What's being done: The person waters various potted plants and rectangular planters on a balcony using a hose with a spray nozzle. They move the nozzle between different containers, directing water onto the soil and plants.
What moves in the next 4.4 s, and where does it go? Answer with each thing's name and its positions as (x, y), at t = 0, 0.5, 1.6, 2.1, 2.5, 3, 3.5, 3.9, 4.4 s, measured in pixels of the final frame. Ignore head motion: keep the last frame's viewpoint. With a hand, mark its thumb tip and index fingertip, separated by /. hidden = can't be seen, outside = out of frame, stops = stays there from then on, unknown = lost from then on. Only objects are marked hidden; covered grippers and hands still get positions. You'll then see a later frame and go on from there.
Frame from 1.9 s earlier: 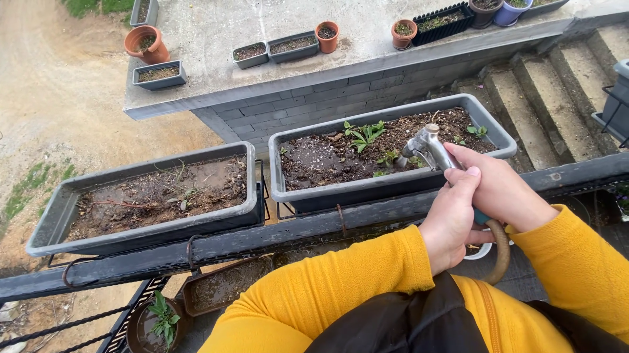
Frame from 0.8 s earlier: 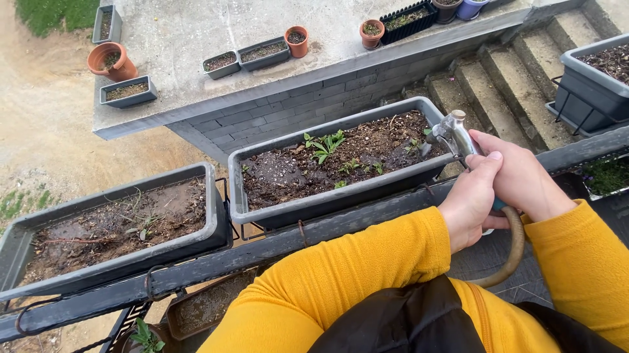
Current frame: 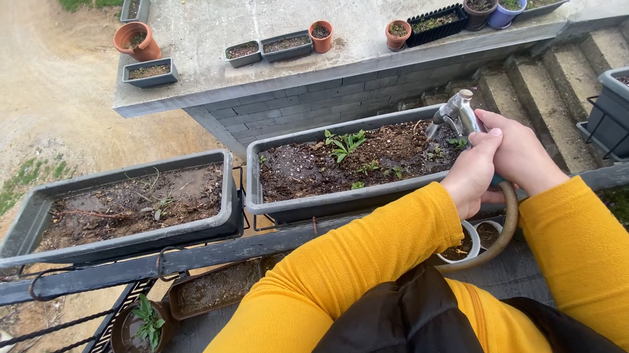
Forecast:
garden hose with metal spray nozzle: (466, 116) (430, 115) (393, 143) (442, 131) (490, 132) (466, 146) (363, 160) (308, 160) (378, 123)
left hand: (495, 128)/(505, 144) (457, 127)/(469, 140) (418, 149)/(430, 168) (470, 147)/(481, 155) (519, 153)/(529, 168) (500, 163)/(500, 178) (395, 168)/(400, 185) (332, 168)/(341, 180) (372, 187)/(386, 190)
right hand: (476, 136)/(476, 114) (442, 136)/(435, 114) (405, 161)/(399, 139) (452, 153)/(452, 128) (498, 156)/(503, 128) (474, 171)/(470, 147) (370, 183)/(368, 155) (314, 181)/(313, 152) (387, 139)/(380, 121)

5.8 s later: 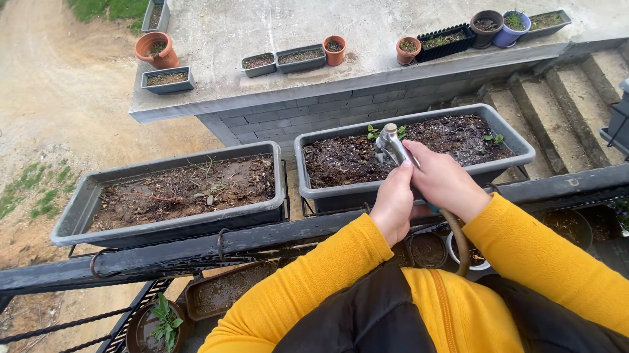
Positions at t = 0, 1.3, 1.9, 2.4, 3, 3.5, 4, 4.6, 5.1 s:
garden hose with metal spray nozzle: (396, 147) (420, 186) (438, 299) (379, 314) (375, 331) (423, 318) (432, 323) (427, 321) (410, 323)
left hand: (409, 156)/(418, 162) (265, 198)/(261, 209) (251, 193)/(249, 211) (253, 194)/(254, 208) (231, 230)/(239, 234) (327, 296)/(336, 293) outside/(418, 326) (396, 351)/(410, 320) (393, 352)/(386, 330)
right hand: (404, 163)/(402, 144) (423, 213)/(425, 188) (450, 331)/(447, 315) (389, 339)/(389, 326) outside/(385, 343) (405, 333)/(418, 327) (423, 334)/(431, 330) (409, 332)/(422, 319) outside/(419, 328)

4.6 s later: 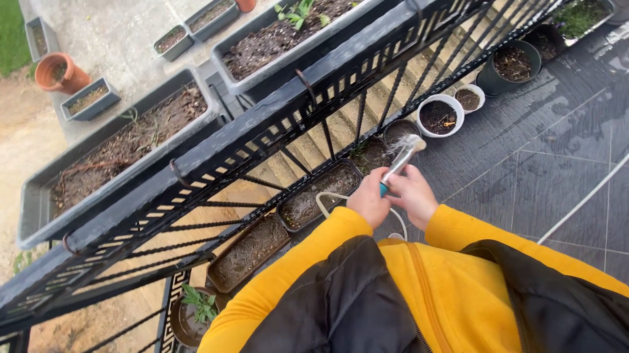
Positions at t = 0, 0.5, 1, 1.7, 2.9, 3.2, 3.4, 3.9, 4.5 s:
garden hose with metal spray nozzle: (401, 161) (388, 169) (421, 155) (444, 104) (519, 89) (543, 75) (575, 59) (597, 18) outside
left hand: (385, 198)/(387, 169) (381, 199)/(370, 186) (411, 185)/(399, 170) (427, 130)/(419, 118) (519, 115)/(502, 107) (543, 103)/(527, 96) (571, 86)/(557, 75) (589, 42)/(574, 32) outside
right hand: (387, 175)/(398, 164) (399, 190)/(396, 170) (447, 145)/(431, 144) (467, 89)/(451, 95) outside outside outside outside outside

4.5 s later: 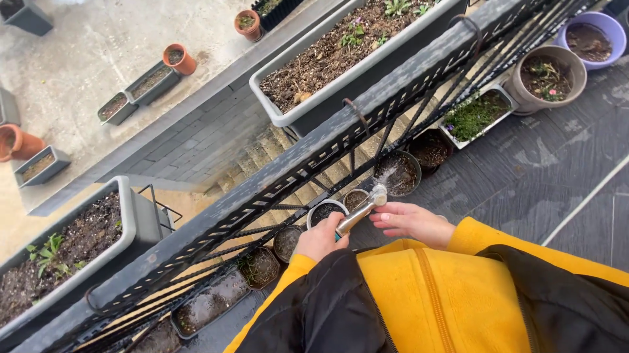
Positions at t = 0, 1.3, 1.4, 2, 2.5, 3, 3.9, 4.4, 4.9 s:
garden hose with metal spray nozzle: (362, 210) (455, 104) (463, 66) (349, 37) (310, 71) (314, 65) (299, 30) (373, 11) outside
left hand: (348, 237)/(341, 221) (462, 145)/(438, 132) (488, 112)/(457, 93) (297, 111)/(301, 126) (280, 128)/(282, 140) (281, 129)/(283, 140) (276, 131)/(278, 144) (297, 115)/(300, 128) (306, 103)/(310, 119)
right hand: (379, 216)/(374, 208) (463, 121)/(440, 124) (463, 101)/(436, 96) (363, 48)/(348, 57) (322, 80)/(312, 80) (325, 75)/(313, 76) (314, 38)/(298, 33) (388, 19)/(373, 15) outside

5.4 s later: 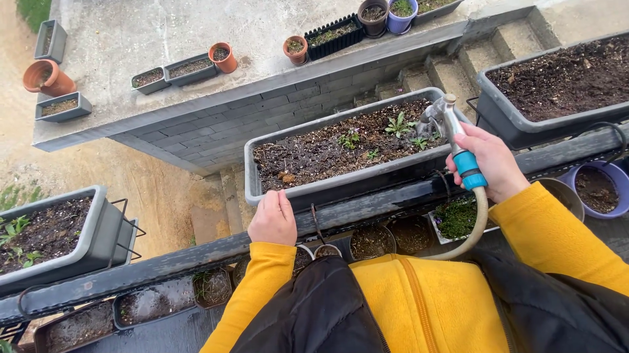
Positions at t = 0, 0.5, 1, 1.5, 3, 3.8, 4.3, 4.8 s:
garden hose with metal spray nozzle: (451, 122) (391, 112) (336, 131) (408, 143) (372, 115) (322, 144) (311, 177) (393, 148)
right hand: (457, 138)/(443, 125) (398, 123)/(391, 110) (347, 143)/(337, 129) (419, 154)/(405, 148) (377, 124)/(372, 113) (327, 155)/(322, 140) (321, 188)/(314, 174) (398, 163)/(393, 149)

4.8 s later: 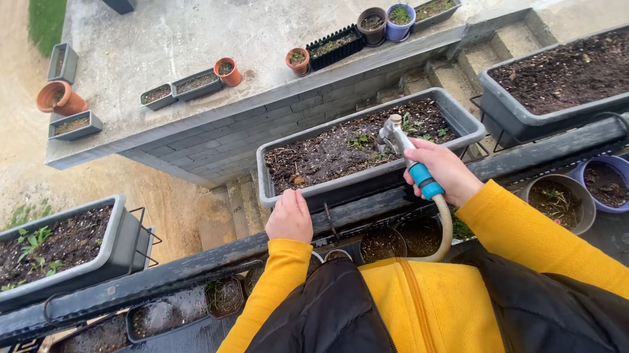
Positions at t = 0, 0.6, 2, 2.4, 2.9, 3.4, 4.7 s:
garden hose with metal spray nozzle: (401, 139) (454, 137) (618, 36) outside outside outside (612, 62)
left hand: (300, 192)/(297, 204) (301, 192)/(298, 203) (390, 157)/(387, 174) (390, 157)/(389, 174) (382, 159)/(383, 179) (380, 160)/(381, 180) (396, 153)/(395, 169)
right hand: (407, 152)/(401, 140) (448, 158)/(452, 135) (626, 63)/(603, 36) outside outside outside (616, 83)/(604, 62)

